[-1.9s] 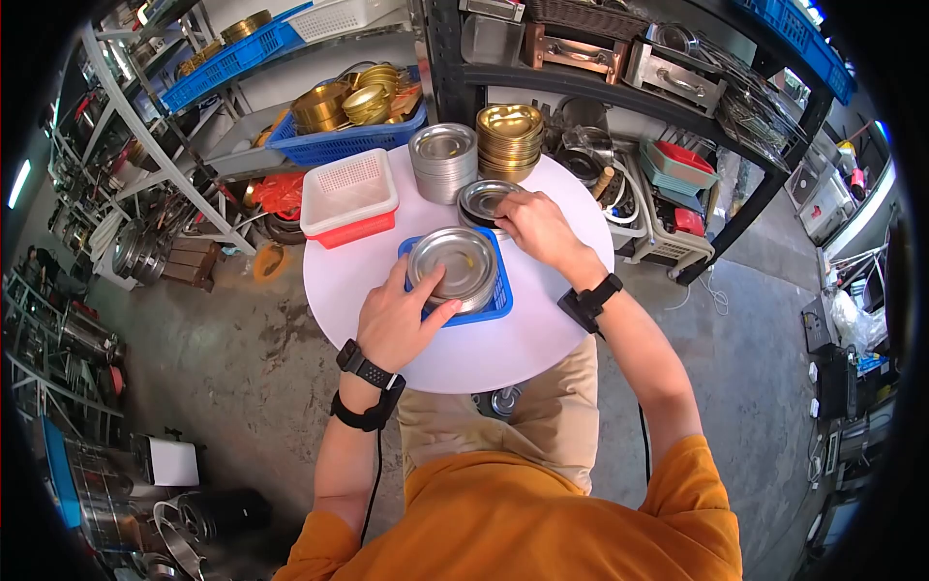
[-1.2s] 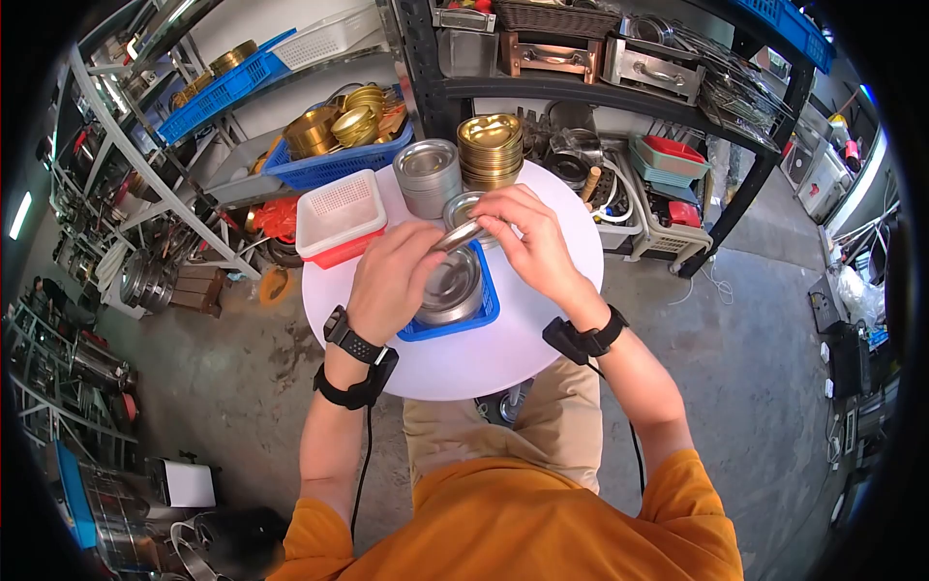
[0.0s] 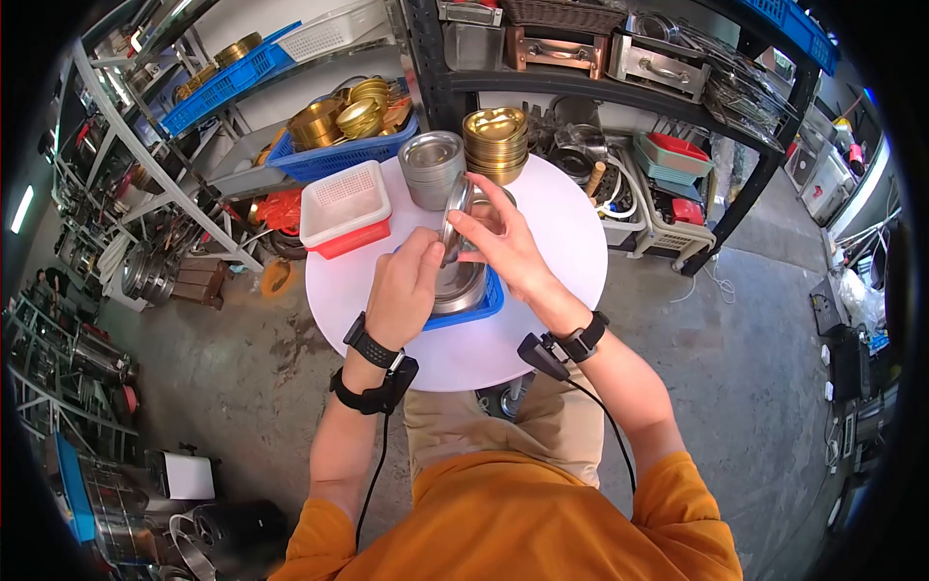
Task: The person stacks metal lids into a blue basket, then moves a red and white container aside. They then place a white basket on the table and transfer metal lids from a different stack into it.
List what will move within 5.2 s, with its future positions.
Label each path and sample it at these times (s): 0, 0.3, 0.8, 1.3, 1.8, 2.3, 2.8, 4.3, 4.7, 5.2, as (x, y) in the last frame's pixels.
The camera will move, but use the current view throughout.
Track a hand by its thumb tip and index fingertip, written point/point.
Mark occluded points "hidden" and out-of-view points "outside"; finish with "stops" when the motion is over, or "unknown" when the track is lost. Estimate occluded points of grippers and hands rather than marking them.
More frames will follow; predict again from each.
round silver metal lid: (454, 222) (454, 224) (455, 231) (445, 223) (449, 256) hidden hidden hidden hidden hidden
round silver metal lid: (459, 219) (460, 221) (460, 228) (452, 221) (512, 187) (444, 261) (451, 267) stops
round silver metal lid: hidden hidden hidden hidden (478, 208) (478, 208) (478, 208) (478, 207) (481, 204) (456, 216)
left hand: (436, 244)/(439, 243) (438, 264)/(446, 252) (439, 273)/(445, 260) (429, 264)/(431, 253) (437, 297)/(433, 285) (408, 277)/(392, 253) (440, 308)/(424, 274) (473, 305)/(463, 238) (471, 307)/(463, 237) (463, 294)/(422, 219)
right hand: (450, 216)/(468, 180) (448, 237)/(467, 176) (450, 243)/(465, 187) (442, 258)/(460, 179) (512, 197)/(552, 170) (458, 310)/(469, 251) (475, 249)/(473, 229) (504, 229)/(501, 228) (498, 218)/(500, 215) (480, 240)/(482, 232)

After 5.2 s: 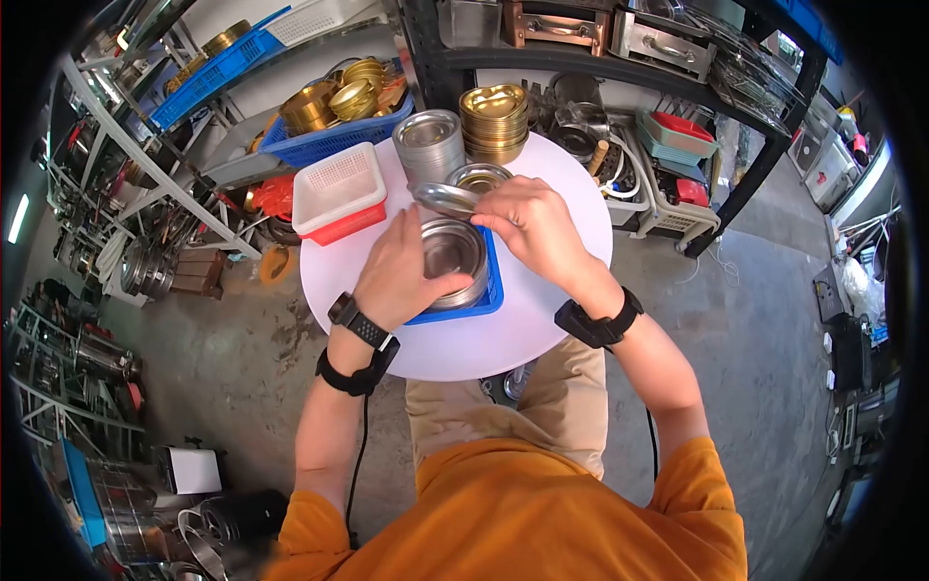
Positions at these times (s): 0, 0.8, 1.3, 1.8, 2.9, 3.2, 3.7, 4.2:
round silver metal lid: (451, 200) (442, 262) stops
round silver metal lid: (480, 182) (480, 182) (476, 187) (474, 188) (454, 232) (462, 207) (460, 206) (468, 201)
round silver metal lid: hidden hidden hidden hidden hidden (457, 208) (454, 211) (422, 212)
left hand: (462, 281)/(417, 202) (446, 301)/(425, 254) (469, 290)/(441, 251) (470, 289)/(442, 250) (434, 257)/(430, 238) (450, 240)/(440, 238) (440, 238)/(442, 238) (368, 212)/(383, 227)
right hand: (479, 223)/(481, 215) (498, 206)/(498, 199) (499, 215)/(496, 209) (498, 213)/(495, 204) (475, 231)/(479, 207) (459, 206)/(474, 181) (453, 207)/(468, 171) (453, 244)/(483, 150)

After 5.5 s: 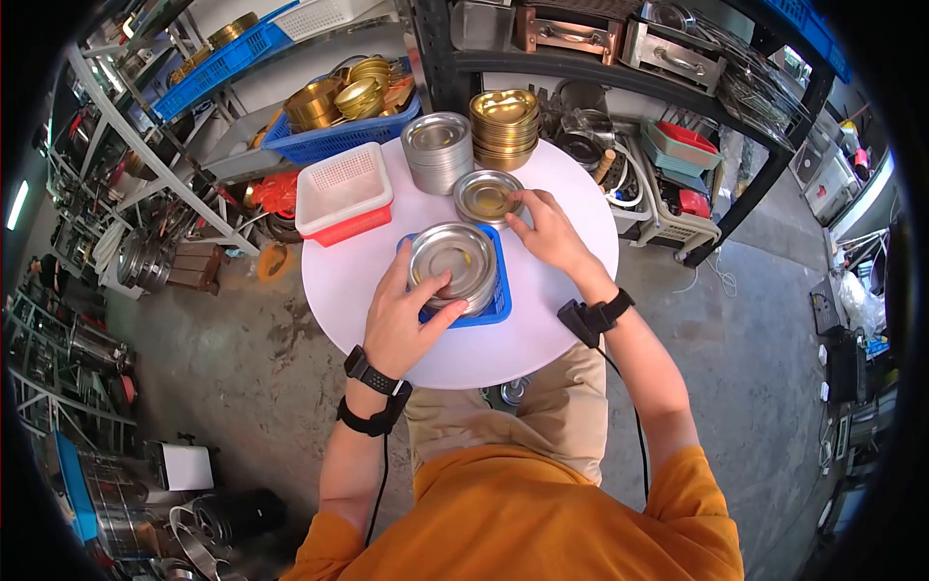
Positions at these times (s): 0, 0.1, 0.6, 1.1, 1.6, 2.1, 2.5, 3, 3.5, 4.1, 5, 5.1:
round silver metal lid: (488, 196) (488, 196) (487, 194) (487, 194) (471, 183) (446, 268) (453, 270) stops
left hand: (463, 307)/(445, 277) (463, 308)/(445, 277) (467, 307)/(446, 277) (465, 307)/(444, 277) (460, 312)/(440, 277) (451, 317)/(435, 273) (455, 306)/(433, 275) (455, 308)/(434, 279) (455, 309)/(433, 279) (452, 310)/(434, 275) (472, 213)/(468, 191) (472, 216)/(475, 203)
right hand: (507, 218)/(511, 196) (511, 217)/(511, 196) (513, 219)/(506, 217) (509, 221)/(506, 216) (493, 213)/(495, 205) (471, 292)/(471, 273) (507, 219)/(505, 209) (510, 222)/(506, 216) (507, 223)/(506, 217) (500, 197)/(502, 195) (497, 216)/(503, 205) (498, 214)/(505, 202)

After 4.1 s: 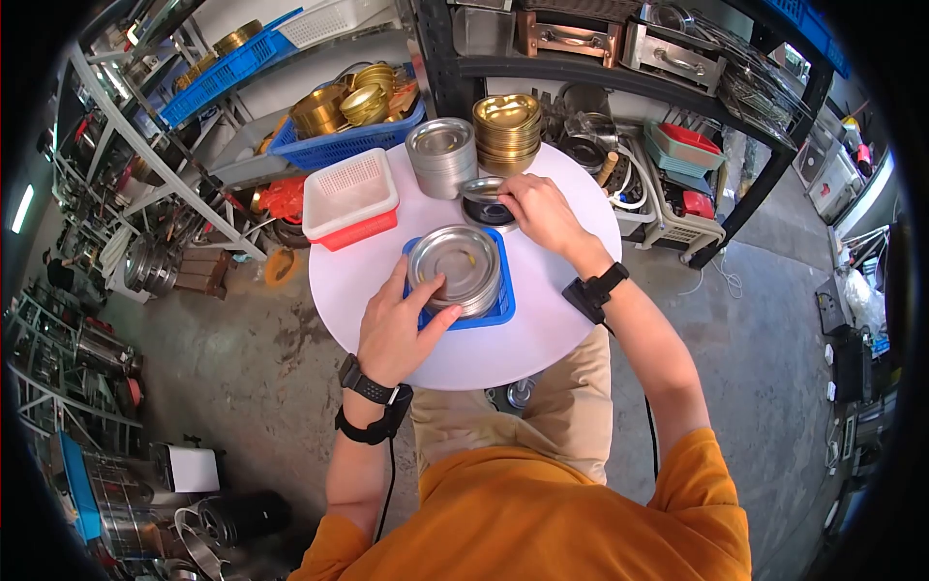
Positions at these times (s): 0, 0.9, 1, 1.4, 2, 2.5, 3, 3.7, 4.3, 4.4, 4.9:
round silver metal lid: (489, 190) (496, 201) (500, 200) (524, 192) (525, 192) (496, 207) (477, 199) (468, 205) (463, 220) stops
left hand: (456, 311)/(439, 277) (475, 217)/(471, 195) (475, 220)/(479, 207) (494, 191)/(493, 189) (504, 205)/(508, 172) (489, 212)/(493, 159) (471, 208)/(472, 151) (448, 196)/(445, 155) (441, 240)/(453, 235) (440, 243)/(453, 237) (443, 253)/(454, 248)
right hand: (503, 200)/(505, 198) (500, 219)/(506, 208) (501, 217)/(507, 205) (516, 182)/(537, 155) (541, 158)/(496, 171) (511, 168)/(462, 191) (488, 184)/(475, 171) (470, 198)/(483, 163) (452, 228)/(473, 168) (452, 230)/(471, 167) (452, 246)/(467, 172)

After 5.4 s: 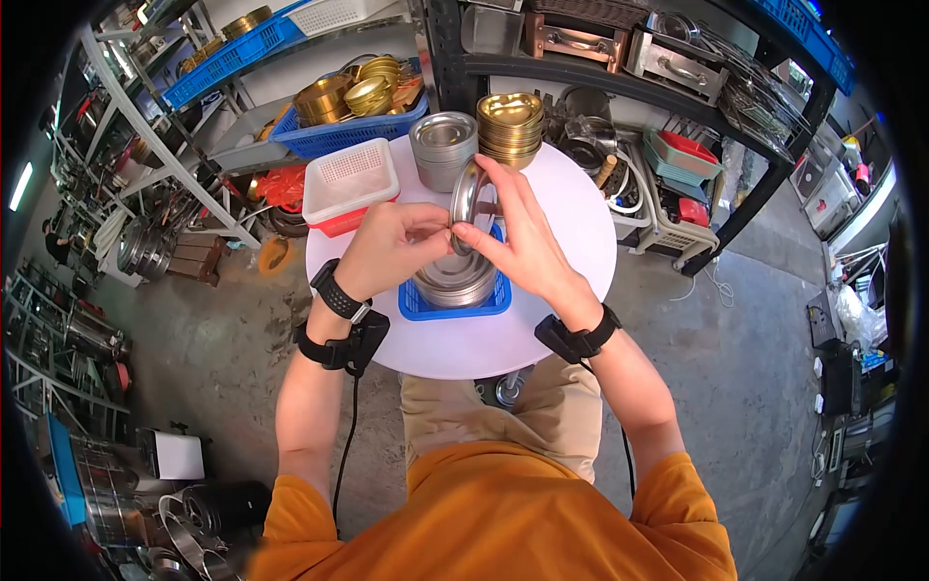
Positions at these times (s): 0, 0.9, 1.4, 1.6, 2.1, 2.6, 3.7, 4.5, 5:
round silver metal lid: (469, 206) (547, 162) (461, 230) (457, 245) (457, 245) (457, 245) hidden hidden hidden
round silver metal lid: (462, 206) (453, 238) (455, 274) hidden hidden hidden hidden hidden hidden
round silver metal lid: (499, 194) (499, 194) (499, 194) (499, 194) (499, 194) (493, 194) (458, 249) stops
left hand: (449, 238)/(455, 232) (421, 269)/(422, 257) (434, 287)/(416, 255) (432, 270)/(410, 223) (484, 274)/(485, 222) (482, 278)/(485, 223) (471, 280)/(453, 228) (483, 282)/(477, 231) (482, 282)/(464, 220)
right hand: (455, 232)/(480, 158) (562, 170)/(581, 149) (482, 259)/(504, 227) (481, 282)/(492, 245) (501, 196)/(499, 183) (505, 219)/(502, 215) (496, 224)/(494, 218) (507, 220)/(503, 216) (505, 206)/(507, 202)

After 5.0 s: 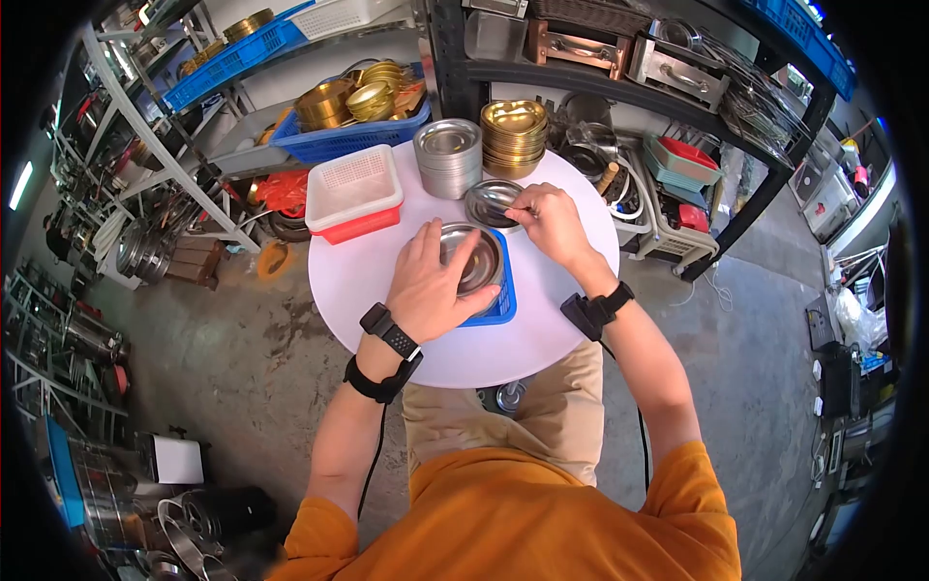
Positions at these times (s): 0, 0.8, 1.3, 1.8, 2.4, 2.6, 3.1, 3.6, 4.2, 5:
round silver metal lid: (495, 202) (469, 259) (469, 259) (469, 259) hidden hidden hidden hidden hidden hidden
round silver metal lid: hidden (500, 204) (497, 203) (496, 204) (456, 259) (458, 259) (458, 259) (458, 259) (458, 259) hidden
round silver metal lid: hidden hidden hidden hidden (499, 204) (499, 204) (499, 204) (500, 203) (478, 194) (456, 257)
left hand: (488, 292)/(471, 229) (473, 266)/(460, 225) (489, 292)/(474, 228) (490, 293)/(468, 218) (468, 300)/(453, 248) (460, 307)/(446, 262) (460, 303)/(447, 264) (458, 303)/(446, 265) (460, 305)/(429, 241) (461, 297)/(435, 255)
right hand: (510, 215)/(513, 211) (494, 236)/(496, 229) (516, 229)/(512, 226) (515, 211)/(517, 208) (485, 293)/(481, 279) (495, 265)/(496, 246) (516, 230)/(514, 225) (516, 233)/(513, 226) (501, 225)/(506, 218) (515, 228)/(515, 220)

